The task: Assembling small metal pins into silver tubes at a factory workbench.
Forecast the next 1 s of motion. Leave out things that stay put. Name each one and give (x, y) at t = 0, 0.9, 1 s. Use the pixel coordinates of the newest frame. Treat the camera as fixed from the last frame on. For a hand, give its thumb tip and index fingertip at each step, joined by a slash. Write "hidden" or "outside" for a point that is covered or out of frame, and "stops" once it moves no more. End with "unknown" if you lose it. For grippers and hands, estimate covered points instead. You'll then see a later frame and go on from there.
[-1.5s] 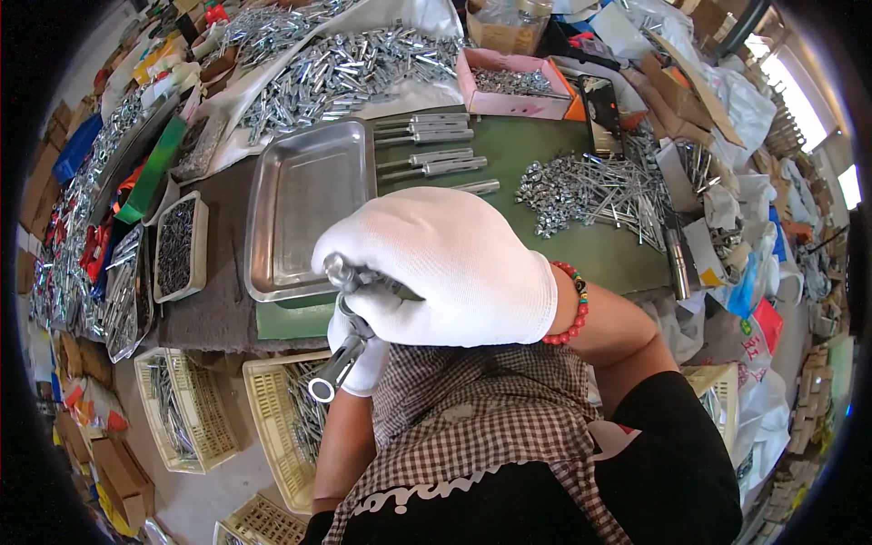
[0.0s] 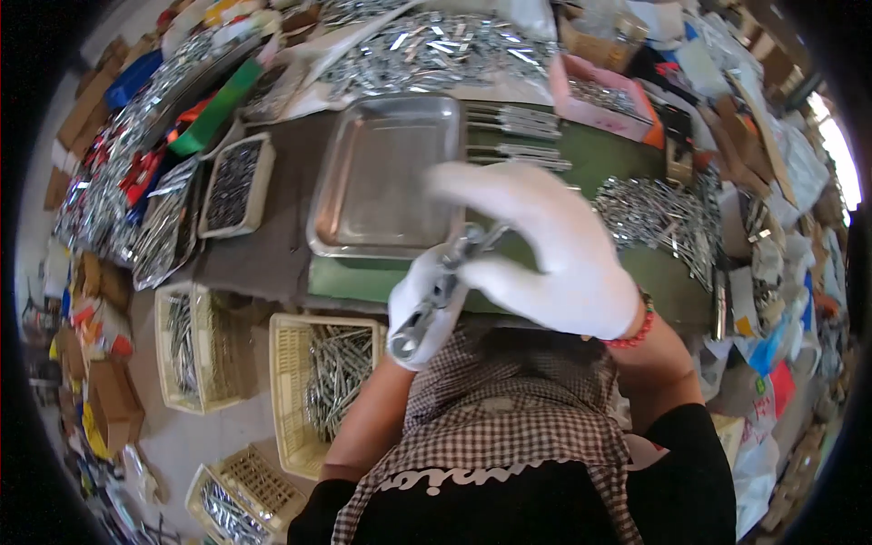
bunch of silver tubes: (433, 302) (454, 266) (456, 267)
silver tube with pin: (493, 236) (658, 255) (669, 258)
right hand: (477, 256)/(438, 180) (680, 255)/(674, 221) (689, 254)/(685, 223)

